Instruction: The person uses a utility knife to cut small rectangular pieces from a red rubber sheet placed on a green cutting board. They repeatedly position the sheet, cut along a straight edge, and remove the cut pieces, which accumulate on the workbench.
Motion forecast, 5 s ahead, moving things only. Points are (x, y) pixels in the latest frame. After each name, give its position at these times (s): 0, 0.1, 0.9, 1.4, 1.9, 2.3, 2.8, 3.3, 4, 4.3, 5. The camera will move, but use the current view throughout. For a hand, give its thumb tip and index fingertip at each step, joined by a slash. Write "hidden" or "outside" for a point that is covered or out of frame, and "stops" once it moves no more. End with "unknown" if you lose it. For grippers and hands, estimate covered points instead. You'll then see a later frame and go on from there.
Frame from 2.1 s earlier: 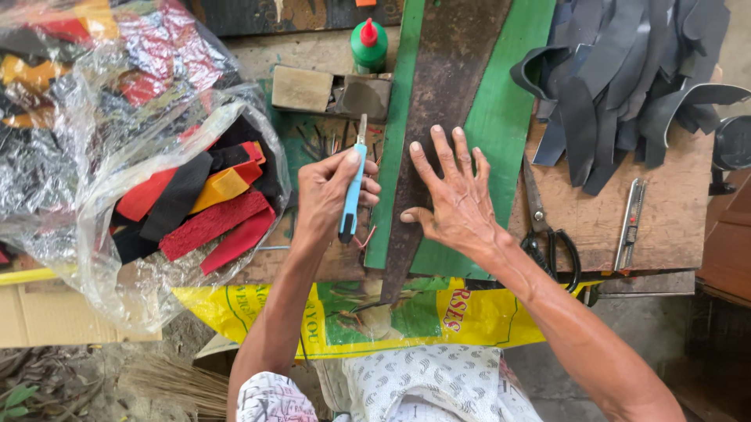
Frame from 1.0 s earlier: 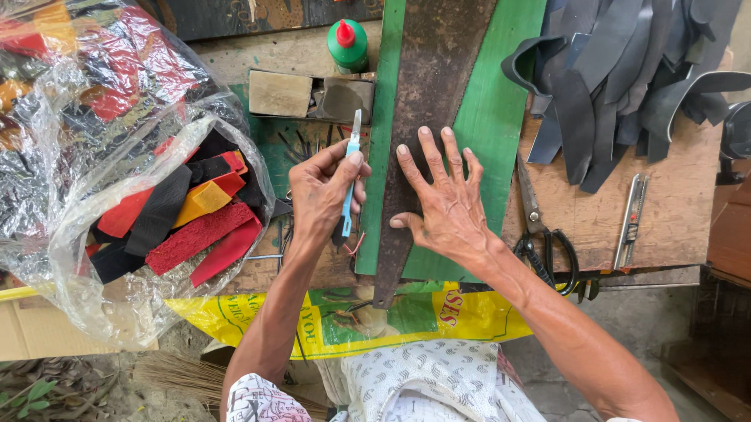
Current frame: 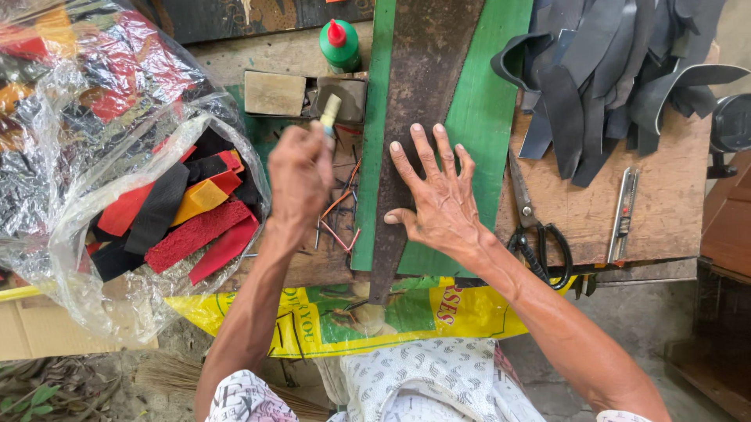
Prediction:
light blue utility knife: (322, 138) (336, 157) (316, 140) (336, 155) (320, 146) (329, 151) (316, 157) (318, 159) (324, 231) (319, 321) (324, 266)
left hand: (334, 147)/(335, 138) (330, 146)/(332, 137) (331, 149)/(327, 133) (329, 147)/(327, 137) (328, 147)/(327, 141) (326, 150)/(325, 139) (305, 125)/(319, 149) (313, 127)/(326, 145) (323, 218)/(333, 230) (316, 303)/(329, 308) (327, 267)/(331, 252)
right hand: (388, 222)/(394, 149) (389, 224)/(394, 150) (386, 222)/(396, 146) (385, 222)/(397, 147) (385, 222)/(395, 147) (381, 217)/(392, 138) (375, 220)/(382, 137) (377, 218)/(387, 140) (382, 220)/(395, 144) (382, 225)/(393, 149) (383, 215)/(386, 176)

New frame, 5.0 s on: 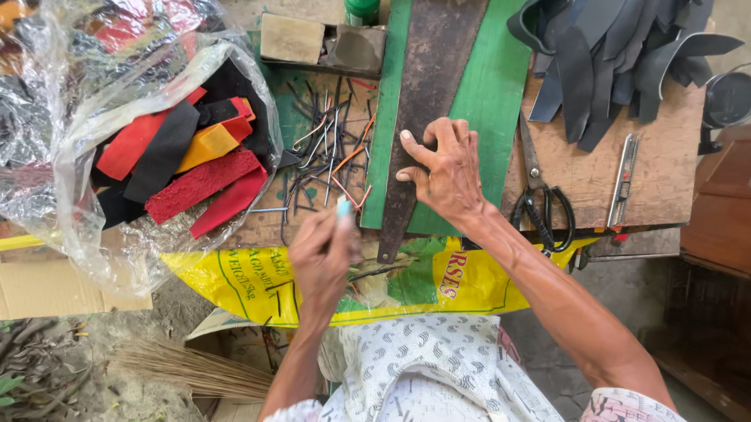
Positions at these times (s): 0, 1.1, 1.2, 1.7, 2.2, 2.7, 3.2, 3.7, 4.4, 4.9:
light blue utility knife: (343, 220) (393, 172) (393, 173) (395, 172) (397, 176) (395, 191) (381, 234) (395, 168) stops
left hand: (346, 220)/(350, 207) (396, 170)/(398, 165) (396, 171)/(398, 165) (395, 170)/(395, 162) (396, 174)/(398, 168) (395, 194)/(397, 187) (381, 235)/(382, 221) (397, 166)/(397, 158) (398, 168)/(400, 158) (396, 182)/(399, 175)
right hand: (398, 178)/(403, 138) (409, 185)/(406, 144) stops

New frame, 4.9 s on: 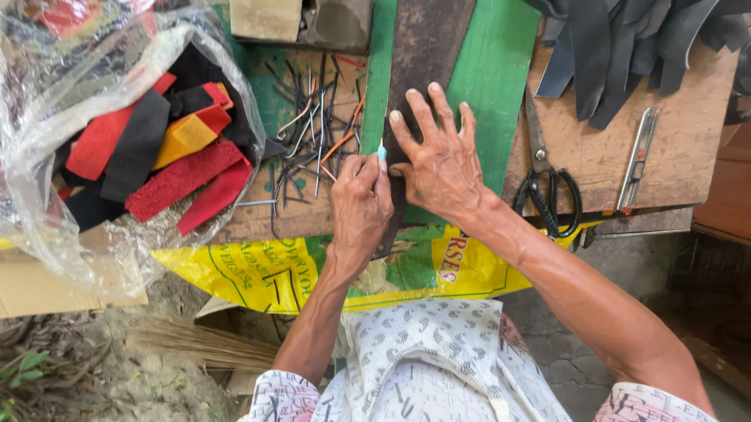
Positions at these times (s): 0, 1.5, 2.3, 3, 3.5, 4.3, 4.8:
light blue utility knife: (381, 162) (380, 158) (362, 237) (228, 241) (324, 239) (314, 199) (249, 192)
rusty saw blade: (425, 53) (425, 53) (425, 53) (355, 72) (412, 63) stops
orange-brown rubber strip: hidden hidden hidden (391, 126) (456, 193) (430, 174) (406, 162)
left hand: (381, 173)/(384, 165) (381, 159)/(381, 149) (361, 247)/(358, 233) (252, 228)/(222, 206) (354, 234)/(333, 216) (339, 193)/(324, 186) (263, 180)/(245, 173)
right hand: (399, 176)/(396, 119) (399, 177)/(394, 121) (393, 176)/(391, 121) (393, 99)/(415, 57) (470, 157)/(478, 118) (460, 184)/(456, 166) (415, 166)/(452, 114)

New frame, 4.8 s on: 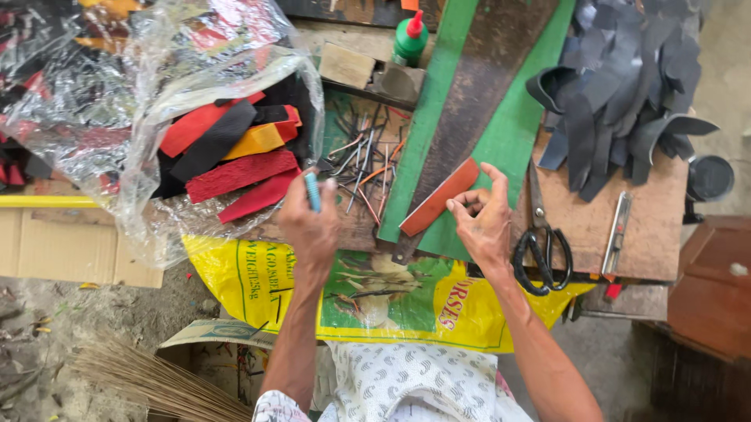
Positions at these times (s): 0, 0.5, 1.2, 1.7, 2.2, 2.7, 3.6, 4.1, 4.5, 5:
light blue utility knife: (312, 192) (237, 196) (233, 197) (265, 216) (349, 243) (374, 251) (384, 268) (387, 265) stops
rusty saw blade: (473, 100) (473, 100) (473, 100) (473, 100) (473, 100) (473, 100) (478, 122) stops
orange-brown rubber strip: (440, 197) (450, 199) (449, 123) hidden hidden hidden hidden hidden hidden hidden
red rubber strip with textured back: (241, 175) (241, 175) (274, 171) (299, 186) (422, 200) (434, 166) (434, 166) (434, 166) (434, 166) (435, 177)
left hand: (327, 185)/(314, 177) (257, 180)/(221, 171) (251, 185)/(232, 177) (288, 209)/(278, 200) (376, 229)/(360, 226) (400, 251)/(386, 240) (402, 257)/(404, 253) (405, 254)/(407, 257) stops
right hand: (448, 200)/(482, 166) (464, 200)/(485, 172) (457, 96)/(487, 40) (375, 198)/(363, 178) (450, 196)/(462, 167) (471, 226)/(494, 190) (478, 182)/(485, 158) (440, 177)/(452, 141) stops

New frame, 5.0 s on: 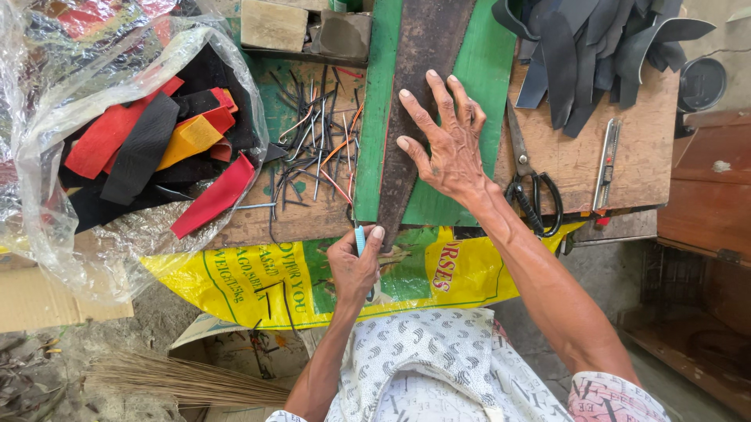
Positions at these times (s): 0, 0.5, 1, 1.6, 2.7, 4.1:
light blue utility knife: (360, 244) (361, 243) (313, 245) (194, 221) (304, 212) (353, 289)
rusty saw blade: (425, 70) (426, 69) (401, 75) (403, 61) (397, 56) (414, 86)
red rubber strip with textured back: (389, 147) (392, 158) (395, 169) (457, 152) hidden hidden
smooth red rubber strip: (214, 196) (214, 196) (214, 196) (207, 200) (419, 151) (382, 134)
left hand: (378, 231)/(380, 231) (379, 229)/(381, 229) (328, 230)/(337, 225) (205, 212)/(174, 202) (323, 207)/(309, 193) (368, 270)/(374, 274)
right hand: (400, 143)/(404, 97) (394, 169)/(405, 96) (398, 152)/(423, 106) (465, 152)/(461, 135) (424, 177)/(425, 142) (409, 158)/(406, 125)

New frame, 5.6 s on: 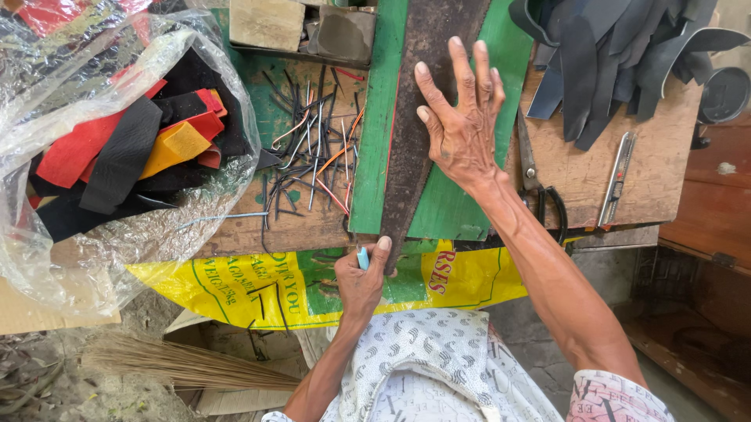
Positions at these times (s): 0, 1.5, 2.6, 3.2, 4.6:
light blue utility knife: (364, 259) (363, 254) (391, 121) (392, 121) (382, 164)
rusty saw blade: (428, 82) (432, 77) (441, 52) stops
left hand: (385, 242)/(392, 253) (386, 240)/(391, 250) (392, 126)/(395, 116) (394, 121)/(394, 113) (382, 167)/(382, 152)
right hand: (420, 107)/(413, 69) (398, 169)/(407, 84) (413, 166)/(406, 97) (406, 168)/(404, 99) (404, 172)/(407, 96)

